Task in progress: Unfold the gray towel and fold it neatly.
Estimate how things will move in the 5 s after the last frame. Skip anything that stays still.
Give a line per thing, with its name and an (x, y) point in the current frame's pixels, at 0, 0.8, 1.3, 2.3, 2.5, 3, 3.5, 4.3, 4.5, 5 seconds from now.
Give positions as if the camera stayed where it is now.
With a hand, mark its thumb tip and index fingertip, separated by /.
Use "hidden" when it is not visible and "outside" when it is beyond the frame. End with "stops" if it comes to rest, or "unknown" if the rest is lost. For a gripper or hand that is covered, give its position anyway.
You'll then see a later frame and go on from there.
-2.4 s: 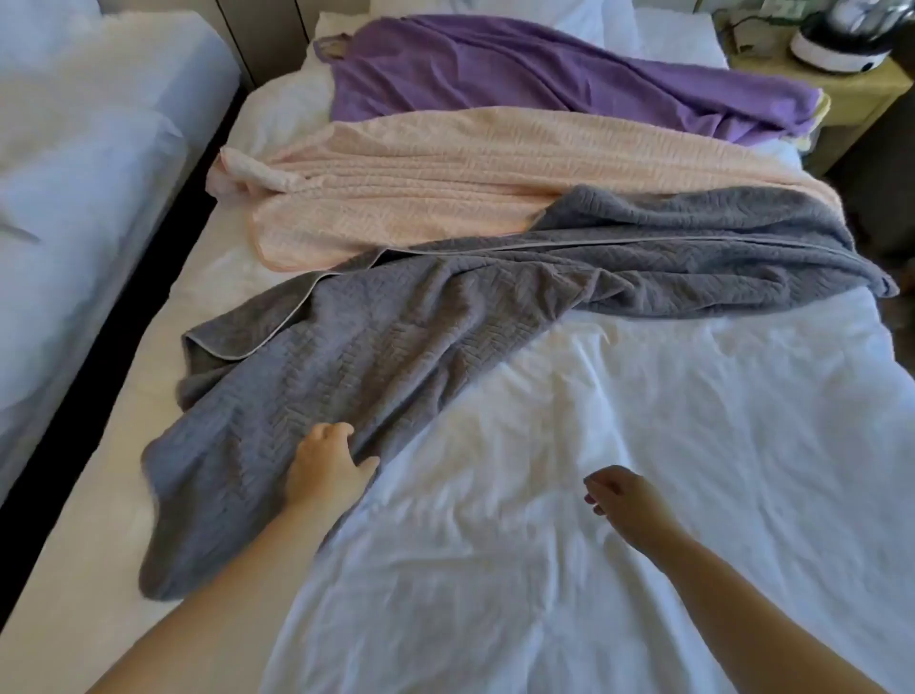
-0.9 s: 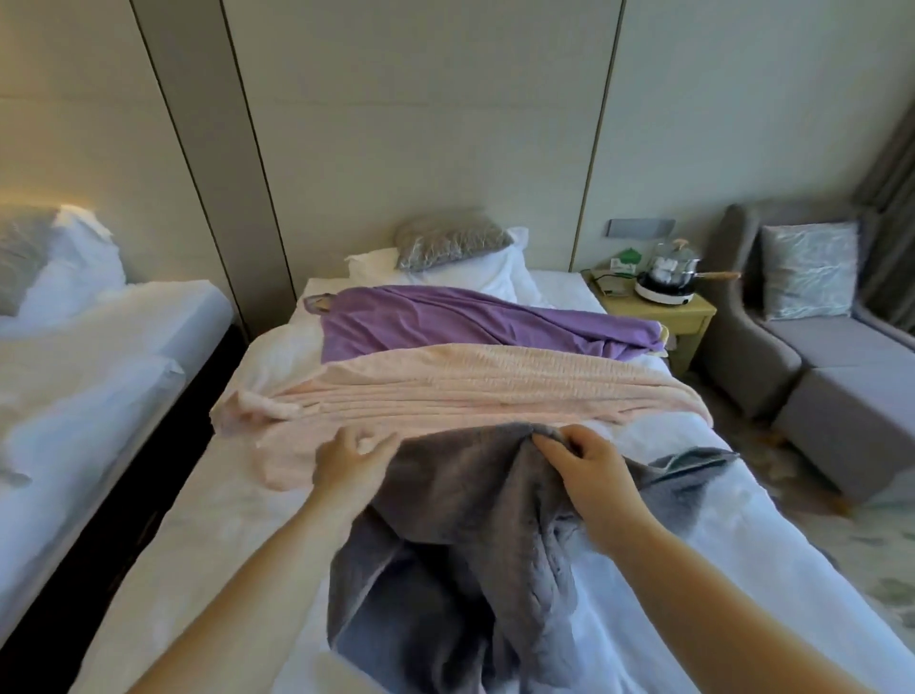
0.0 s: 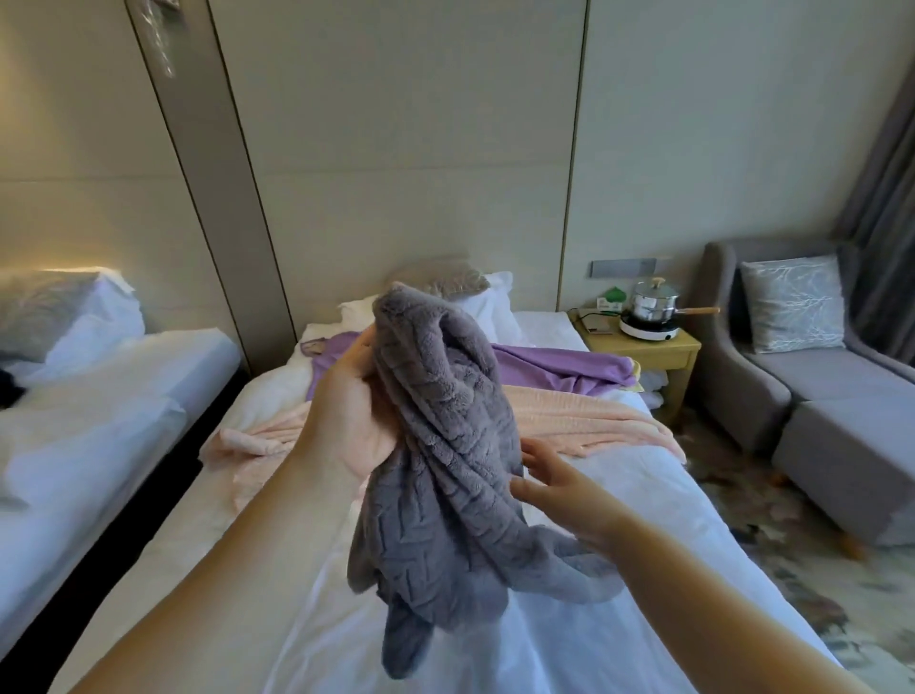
gray towel: (446, 479) (497, 569) (440, 540) (479, 542) (460, 525) (448, 524) (425, 516) (451, 524) (445, 514) (448, 509)
left hand: (391, 325)/(432, 314) (485, 451)/(483, 447) (415, 383)/(435, 355) (476, 373)/(495, 370) (476, 327)/(489, 317) (415, 335)/(435, 307) (400, 314)/(414, 321) (485, 355)/(463, 338) (481, 328)/(455, 312) (487, 321)/(485, 278)
right hand: (497, 479)/(498, 445) (519, 430)/(513, 433) (499, 465)/(498, 458) (524, 350)/(509, 360) (504, 441)/(476, 402) (488, 418)/(488, 421) (474, 425)/(464, 429) (491, 381)/(480, 379) (474, 425)/(489, 435) (484, 412)/(474, 396)

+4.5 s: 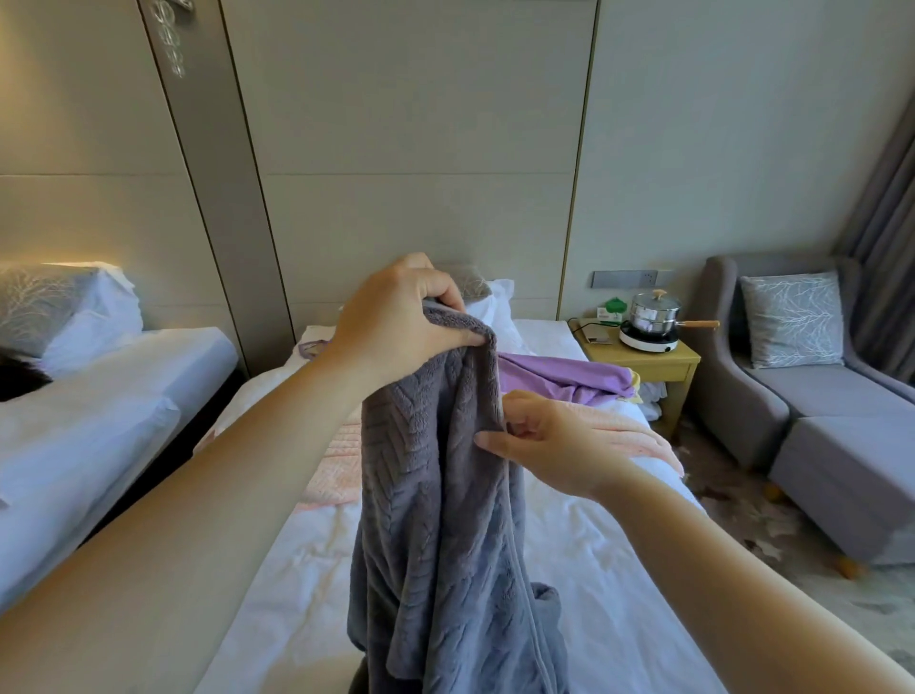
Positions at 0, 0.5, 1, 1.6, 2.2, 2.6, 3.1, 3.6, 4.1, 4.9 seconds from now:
gray towel: (443, 522) (447, 518) (460, 515) (463, 510) (473, 521) (460, 536) (448, 535) (466, 548) (447, 532) (453, 505)
left hand: (486, 335)/(460, 318) (492, 328)/(491, 285) (480, 342)/(477, 289) (414, 316)/(398, 288) (485, 310)/(494, 309) (490, 332)/(501, 330) (478, 338)/(484, 334) (483, 362)/(494, 361) (488, 333)/(493, 324) (485, 290)/(491, 278)
right hand: (476, 433)/(490, 444) (486, 420)/(476, 403) (540, 401)/(544, 412) (541, 379)/(539, 379) (541, 470)/(534, 465) (504, 418)/(486, 420) (492, 420)/(494, 421) (505, 397)/(502, 416) (530, 401)/(494, 387) (532, 389)/(528, 391)

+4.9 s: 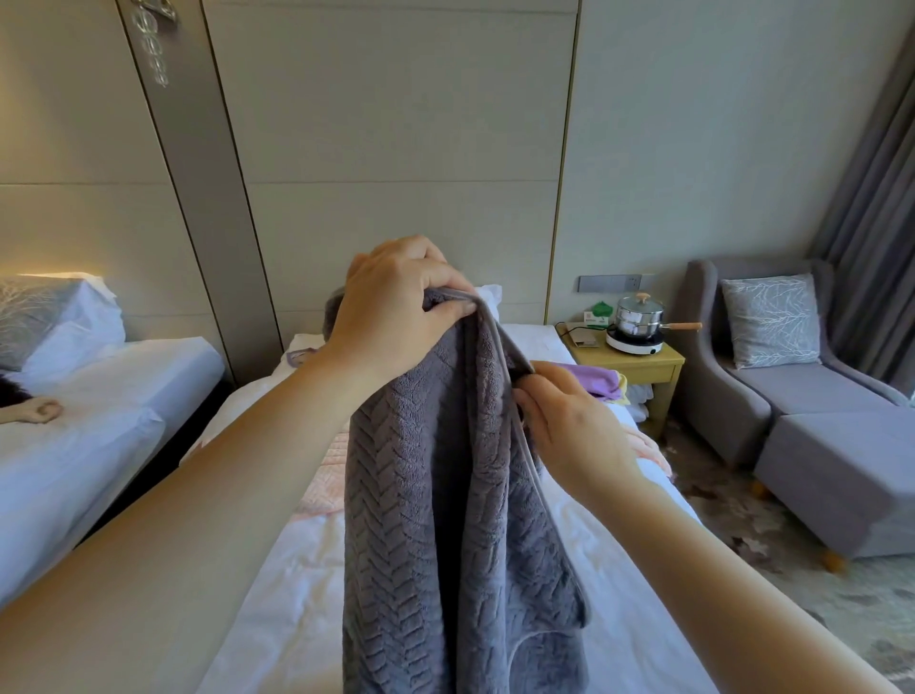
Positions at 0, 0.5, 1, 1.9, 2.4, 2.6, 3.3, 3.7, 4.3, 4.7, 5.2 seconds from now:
gray towel: (446, 508) (443, 499) (432, 500) (482, 550) (476, 539) (486, 526) (539, 543) (540, 596) (537, 599) (530, 598) (555, 597)
left hand: (474, 296)/(479, 285) (446, 264)/(449, 251) (414, 266)/(408, 262) (520, 381)/(530, 385) (537, 369)/(545, 371) (521, 349)/(525, 345) (511, 352)/(513, 350) (506, 415)/(510, 421) (530, 463)/(530, 443) (510, 456)/(509, 452) (520, 424)/(516, 414)
right hand: (522, 392)/(518, 394) (539, 433)/(493, 416) (527, 427)/(512, 428) (540, 433)/(524, 429) (547, 418)/(549, 405) (574, 420)/(592, 433) (687, 439)/(702, 447) (661, 525)/(696, 547) (718, 511)/(729, 510) (685, 512)/(736, 529) (776, 512)/(793, 521)

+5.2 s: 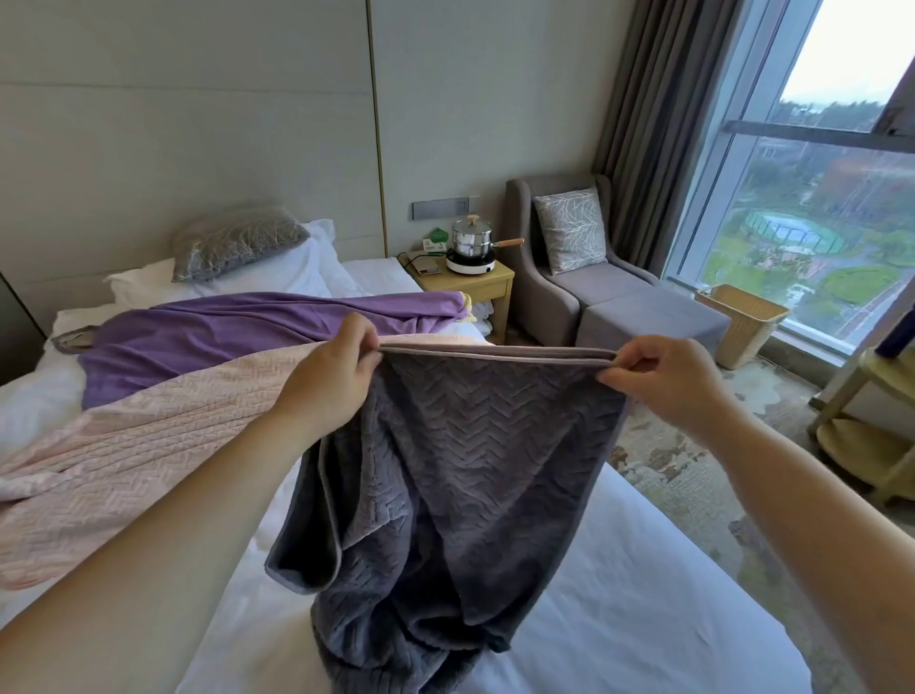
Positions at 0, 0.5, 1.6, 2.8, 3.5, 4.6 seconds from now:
gray towel: (443, 501) (471, 537) (458, 334) (450, 617) (440, 607) (394, 653)
left hand: (380, 351)/(373, 342) (386, 468)/(374, 468) (363, 254)/(356, 247) outside outside outside
right hand: (601, 373)/(613, 376) (612, 369)/(605, 371) (637, 269)/(637, 258) outside outside outside

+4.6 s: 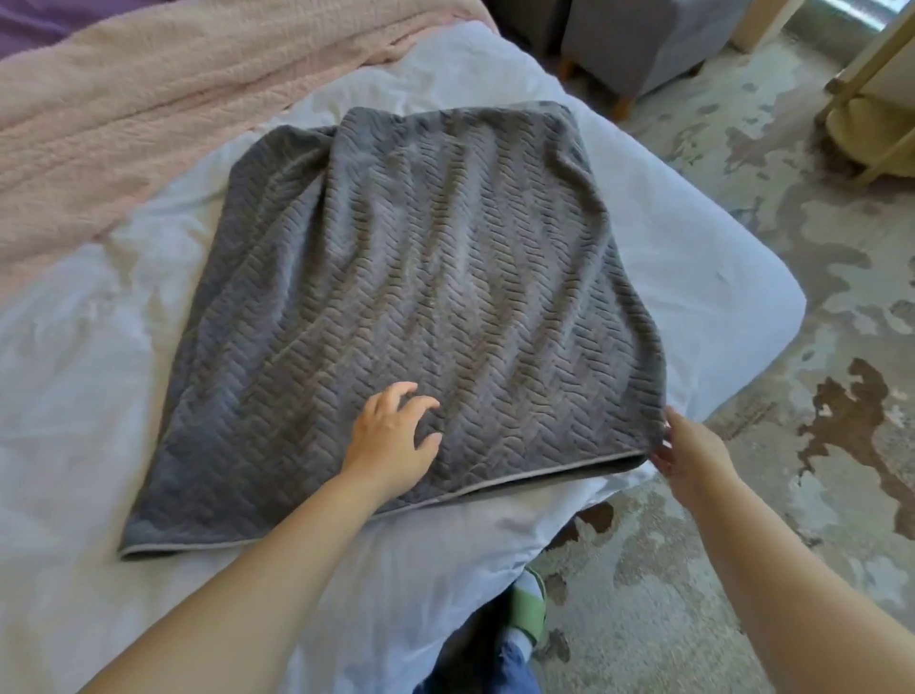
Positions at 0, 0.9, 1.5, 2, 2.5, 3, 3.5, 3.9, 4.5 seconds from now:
gray towel: (415, 322) (418, 326) (424, 326) (413, 328) (408, 332) (433, 290) (438, 243) (433, 246) (433, 228)
left hand: (438, 427)/(436, 398) (585, 466)/(583, 417) (507, 466)/(519, 439) (419, 489)/(453, 481) (430, 407)/(429, 387) (462, 227)/(436, 216) (470, 147)/(450, 134) (480, 141)/(500, 95) (497, 118)/(501, 113)
right hand: (656, 410)/(648, 418) (619, 404)/(639, 413) (658, 429)/(660, 432) (650, 456)/(658, 465) (639, 402)/(658, 390) (614, 217)/(622, 216) (554, 135)/(572, 135) (515, 179)/(515, 153) (538, 119)/(540, 117)

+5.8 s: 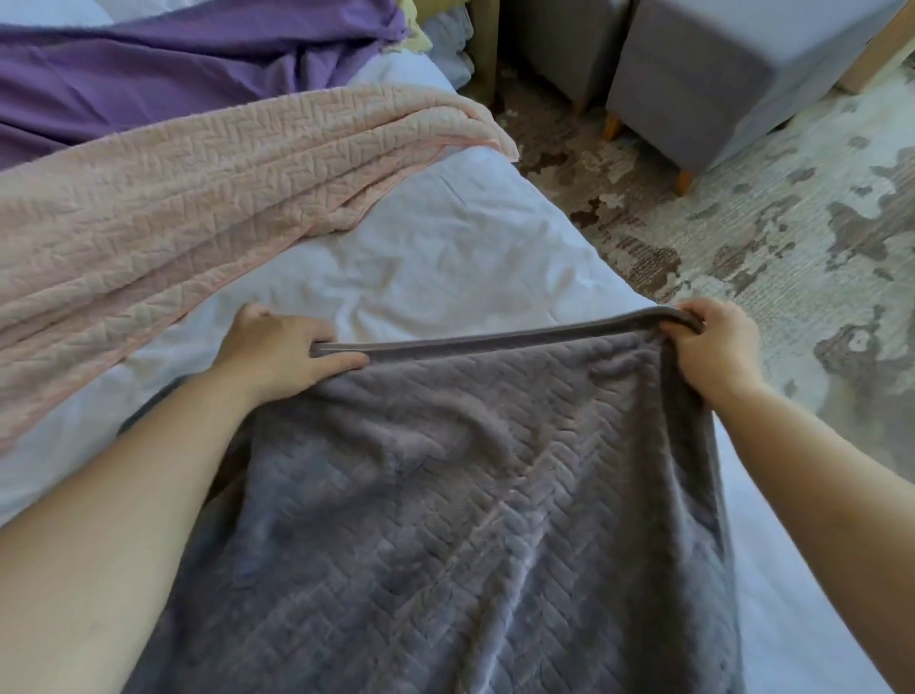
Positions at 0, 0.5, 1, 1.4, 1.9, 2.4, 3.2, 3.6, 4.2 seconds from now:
gray towel: (450, 529) (417, 545) (375, 553) (374, 544) (367, 528) (352, 514) (375, 546) (363, 557) outside
left hand: (365, 353)/(314, 359) (305, 350)/(257, 361) (176, 364)/(135, 372) (91, 343)/(62, 336) (76, 365)/(45, 353) (131, 361)/(106, 310) (434, 450)/(422, 391) (446, 537)/(450, 472) outside
right hand: (668, 322)/(667, 318) (440, 354)/(433, 326) (441, 355)/(433, 351) (415, 375)/(407, 357) (378, 334)/(381, 336) (390, 320)/(387, 285) (652, 361)/(660, 371) (665, 423)/(704, 412) outside

